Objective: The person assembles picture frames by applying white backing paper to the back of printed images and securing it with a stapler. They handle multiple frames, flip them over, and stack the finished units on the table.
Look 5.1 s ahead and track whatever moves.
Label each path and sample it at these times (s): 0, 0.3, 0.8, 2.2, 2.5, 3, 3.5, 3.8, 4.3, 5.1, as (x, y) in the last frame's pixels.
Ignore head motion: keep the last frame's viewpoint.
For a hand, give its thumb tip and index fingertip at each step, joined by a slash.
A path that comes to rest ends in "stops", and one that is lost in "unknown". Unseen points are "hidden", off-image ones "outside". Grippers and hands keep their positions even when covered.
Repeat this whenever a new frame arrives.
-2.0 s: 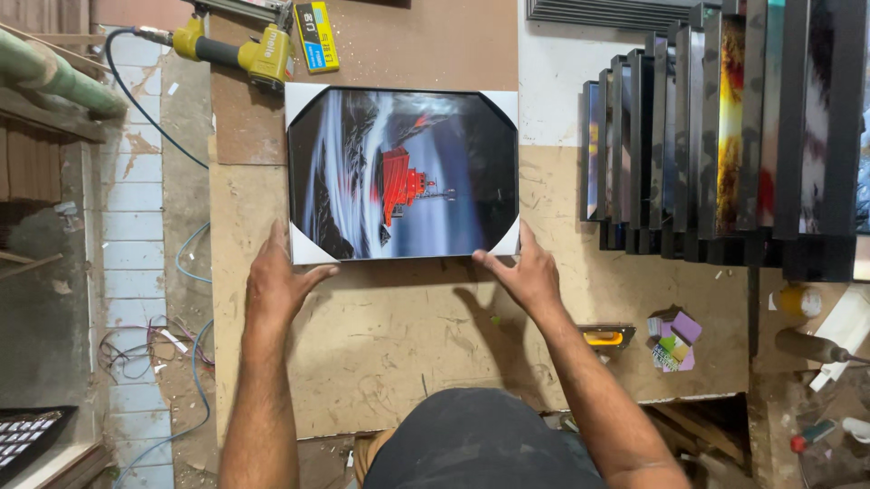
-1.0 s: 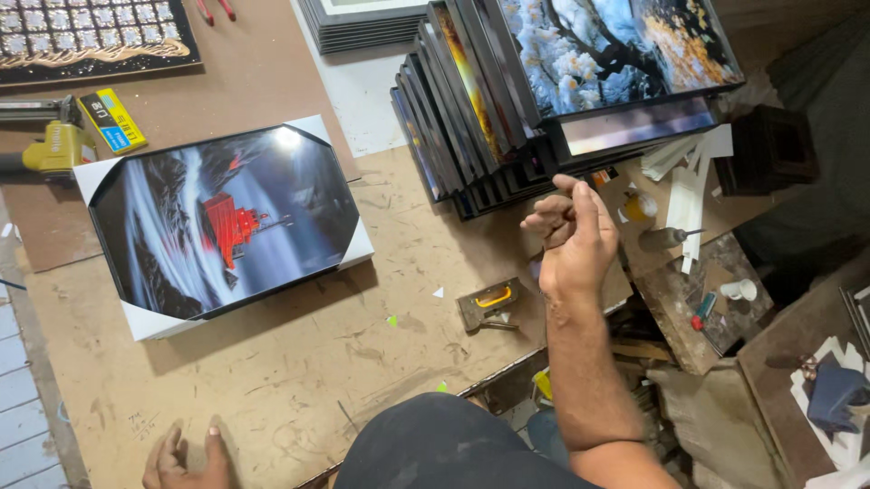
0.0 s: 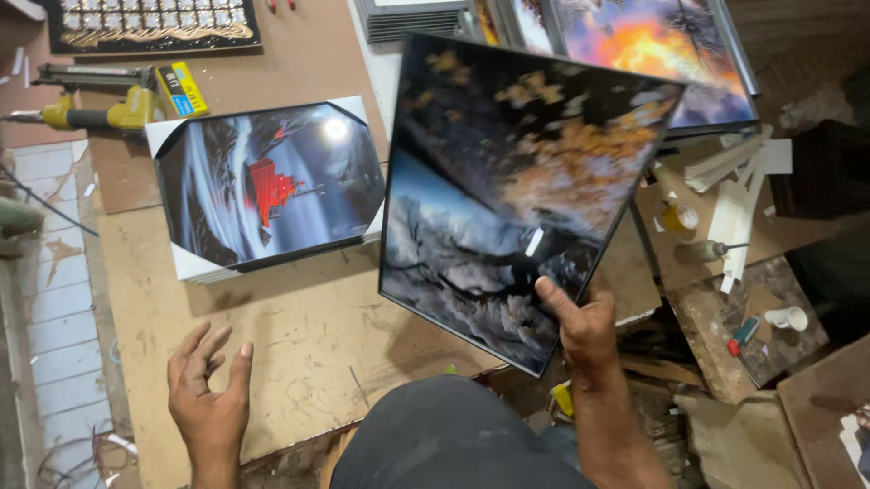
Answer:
framed tree and autumn leaves picture: (517, 197) (349, 333) (362, 413) (403, 362) (408, 370) (397, 390) (390, 414) (390, 427) (404, 457) (408, 457)
metal staple gun with yellow handle: (499, 295) (499, 295) (499, 295) (499, 295) (499, 295) (499, 295) (499, 295) (499, 295) (502, 302) (546, 487)
white paper corner protector: hidden hidden hidden (513, 404) (511, 406) (492, 407) (544, 448) (552, 475) outside outside
left hand: (249, 343)/(225, 322) (304, 398)/(241, 360) (328, 463)/(311, 432) (515, 441)/(473, 405) (488, 425)/(472, 421) (506, 437)/(503, 432) (548, 478)/(535, 456) outside/(552, 464) outside outside
right hand: (545, 284)/(554, 258) (463, 365)/(462, 359) (514, 313)/(513, 288) (525, 384)/(543, 363) (512, 385)/(530, 364) (519, 396)/(534, 376) (533, 424)/(527, 428) (508, 437)/(520, 443) (497, 330)/(491, 295) outside/(559, 460)

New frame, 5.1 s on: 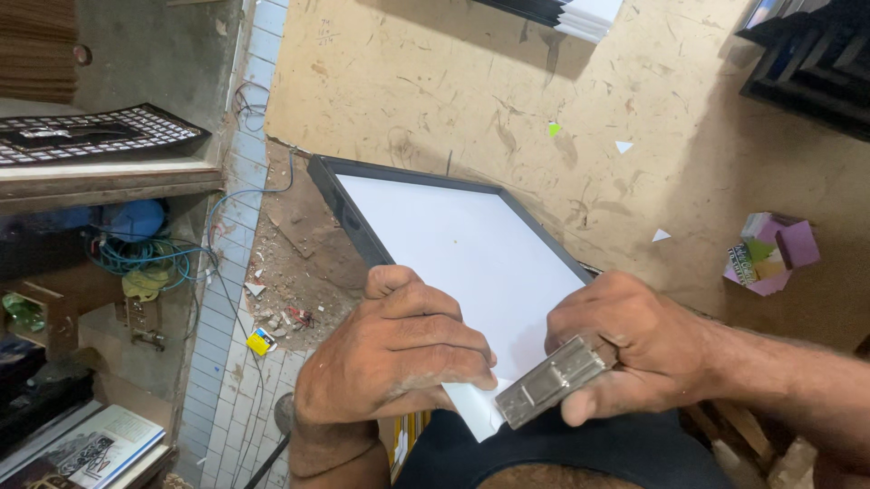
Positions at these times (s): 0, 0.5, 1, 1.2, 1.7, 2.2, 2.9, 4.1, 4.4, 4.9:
framed tree and autumn leaves picture: (455, 265) (453, 264) (468, 257) (472, 249) (519, 227) (540, 277) (530, 254) (496, 265) (500, 273) (490, 298)
metal staple gun with yellow handle: (555, 380) (540, 364) (624, 196) (669, 212) (667, 221) (667, 221) (667, 221) (667, 221) (667, 221) (642, 215)
white paper corner protector: (478, 407) (474, 407) (469, 344) (442, 340) (587, 305) (770, 335) hidden hidden hidden (663, 370)
white paper corner protector: hidden hidden hidden hidden hidden (787, 263) (728, 324) (603, 376) (582, 406) (519, 424)
left hand: (472, 406)/(487, 379) (471, 396)/(484, 373) (432, 304)/(435, 251) (386, 172)/(376, 141) (391, 177)/(395, 157) (505, 312)/(518, 264) (604, 346)/(613, 262) (574, 397)/(587, 345) (547, 417)/(591, 388) (498, 422)/(519, 402)
right hand: (575, 417)/(593, 374) (547, 396)/(582, 375) (611, 220)/(637, 205) (634, 225)/(670, 198) (751, 276)/(794, 256) (781, 270)/(792, 258) (716, 312)/(754, 310) (611, 340)/(611, 356) (583, 324)/(612, 350) (619, 241)/(650, 215)

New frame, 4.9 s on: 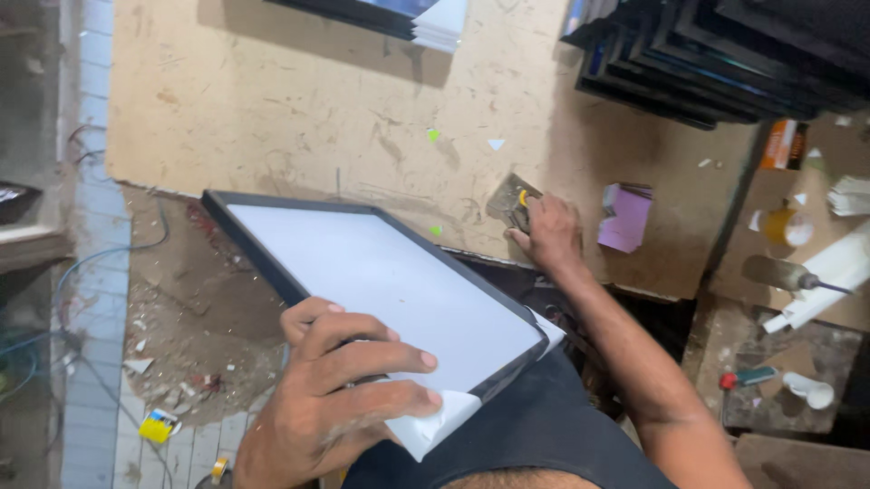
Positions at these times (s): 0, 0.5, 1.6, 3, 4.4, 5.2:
framed tree and autumn leaves picture: (381, 302) (377, 300) (390, 286) (285, 177) (188, 143) (232, 146)
metal staple gun with yellow handle: (518, 202) (499, 318) (521, 182) (515, 178) stops
white paper corner protector: (432, 422) (431, 430) (429, 372) (510, 150) (400, 165) hidden
white paper corner protector: hidden hidden hidden hidden (603, 136) (337, 174)
left hand: (413, 427)/(428, 399) (416, 446)/(425, 401) (417, 396)/(410, 333) (176, 228)/(96, 157) (269, 193)/(224, 89) (315, 187)/(211, 131)
right hand: (504, 229)/(523, 201) (534, 345)/(507, 334) (504, 202)/(530, 187) (528, 202)/(579, 159) (625, 165)/(630, 166) (391, 197)/(416, 167)

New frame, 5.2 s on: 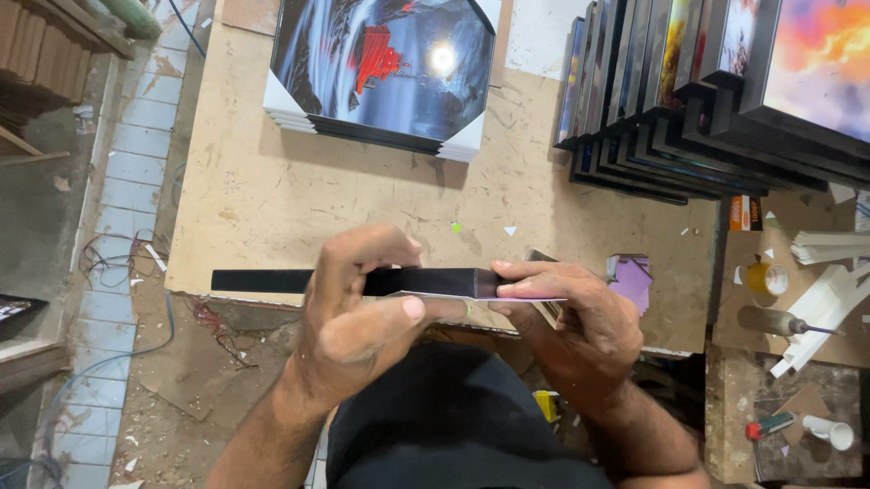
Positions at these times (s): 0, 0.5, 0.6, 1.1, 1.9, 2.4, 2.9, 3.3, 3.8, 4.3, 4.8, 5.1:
framed tree and autumn leaves picture: (401, 283) (382, 302) (381, 312) (359, 332) (369, 342) (361, 337) (353, 333) (371, 330) (395, 296) (420, 243) (370, 297) (375, 283)
metal staple gun with yellow handle: (542, 265) (542, 265) (542, 265) (542, 265) (518, 276) (450, 389) (430, 391) (489, 268) (523, 276) stops
white paper corner protector: hidden hidden hidden hidden (392, 285) (395, 276) (396, 274) (388, 280) (335, 281) (267, 282) (179, 283) (194, 269)
white paper corner protector: (476, 296) (459, 332) (455, 350) (424, 403) (402, 439) (388, 452) (383, 456) (368, 396) (489, 321) (554, 214) (533, 299) (546, 312)
white paper corner protector: hidden hidden hidden hidden hidden hidden hidden hidden hidden (634, 278) (635, 262) (612, 249)
left hand: (462, 307)/(427, 284) (446, 359)/(430, 323) (442, 373)/(428, 337) (403, 417)/(417, 380) (390, 453)/(406, 414) (380, 453)/(391, 420) (382, 453)/(385, 419) (335, 342)/(300, 282) (315, 281)/(283, 249) (323, 274)/(298, 254) (380, 318)/(362, 263) (433, 303)/(418, 237)
right hand: (499, 305)/(523, 285) (479, 342)/(478, 313) (470, 331)/(464, 331) (468, 281)/(469, 297) (507, 275)/(507, 274) (465, 414)/(481, 404) (445, 422)/(457, 415) (479, 280)/(499, 271) (589, 288)/(640, 262) (624, 291)/(626, 278) (644, 270)/(650, 268) (622, 283)/(632, 266)

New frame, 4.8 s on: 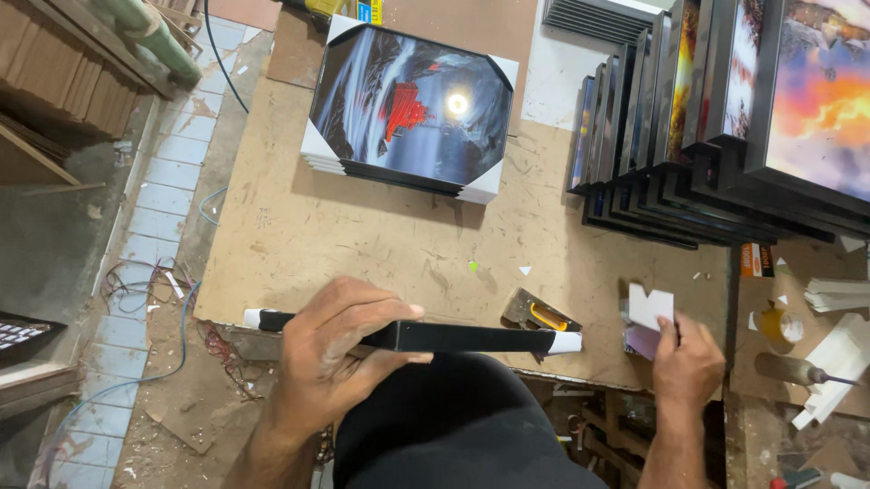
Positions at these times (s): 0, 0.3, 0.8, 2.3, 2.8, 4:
framed tree and autumn leaves picture: (415, 336) (421, 320) (422, 321) (440, 380) (441, 401) (430, 415)
metal staple gun with yellow handle: (540, 316) (540, 316) (540, 316) (540, 316) (526, 317) (527, 443)
white paper corner protector: (252, 319) (266, 302) (269, 320) (291, 329) (304, 332) (310, 349)
white paper corner protector: (565, 342) (582, 350) hidden hidden (577, 428) hidden
white paper corner protector: (650, 307) (637, 292) (506, 326) (503, 445) outside outside
left hand: (422, 355)/(410, 305) (470, 343)/(462, 283) (488, 346)/(451, 297) (493, 468)/(503, 427) outside/(498, 469) outside
right hand: (659, 315)/(665, 313) (644, 329)/(653, 313) (532, 341)/(550, 326) (518, 315)/(530, 326) (517, 337)/(527, 309) (534, 442)/(539, 430)

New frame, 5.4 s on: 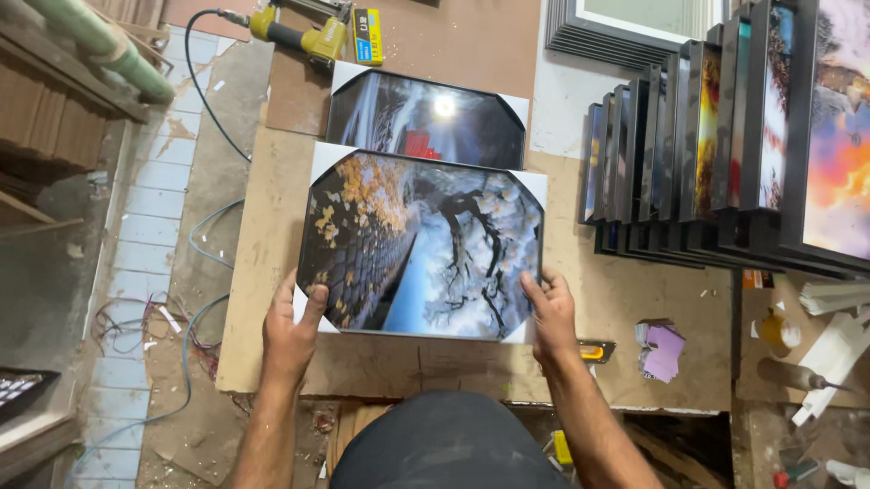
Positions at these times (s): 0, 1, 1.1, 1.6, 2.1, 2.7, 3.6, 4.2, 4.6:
framed tree and autumn leaves picture: (421, 244) (425, 155) (418, 160) stops
framed orange sunset picture: (836, 143) (836, 143) (836, 143) (836, 143) (755, 287) (547, 411) (536, 429) (540, 416) (541, 426)
white paper corner protector: (328, 158) (349, 70) (349, 70) (349, 70) (349, 70) hidden hidden hidden hidden
white paper corner protector: (310, 315) (331, 201) stops
white paper corner protector: (521, 330) (512, 228) stops
white paper corner protector: (533, 186) (526, 105) (527, 105) (527, 105) (527, 105) (527, 105) hidden hidden hidden
white paper corner protector: hidden hidden hidden hidden hidden hidden (684, 375) (694, 475) (676, 472)
left hand: (328, 285)/(320, 259) (331, 203)/(321, 196) (346, 222)/(319, 198) (412, 330)/(378, 291) (502, 359)/(487, 320) (497, 435)/(481, 393) (584, 466)/(599, 438) outside/(699, 457) outside
right hand: (527, 265)/(527, 255) (502, 226)/(517, 216) (506, 230)/(530, 212) (848, 281)/(800, 261) (842, 453)/(825, 424) (663, 407)/(681, 385) (694, 366)/(697, 363) (693, 456)/(724, 452) (687, 464)/(715, 461)

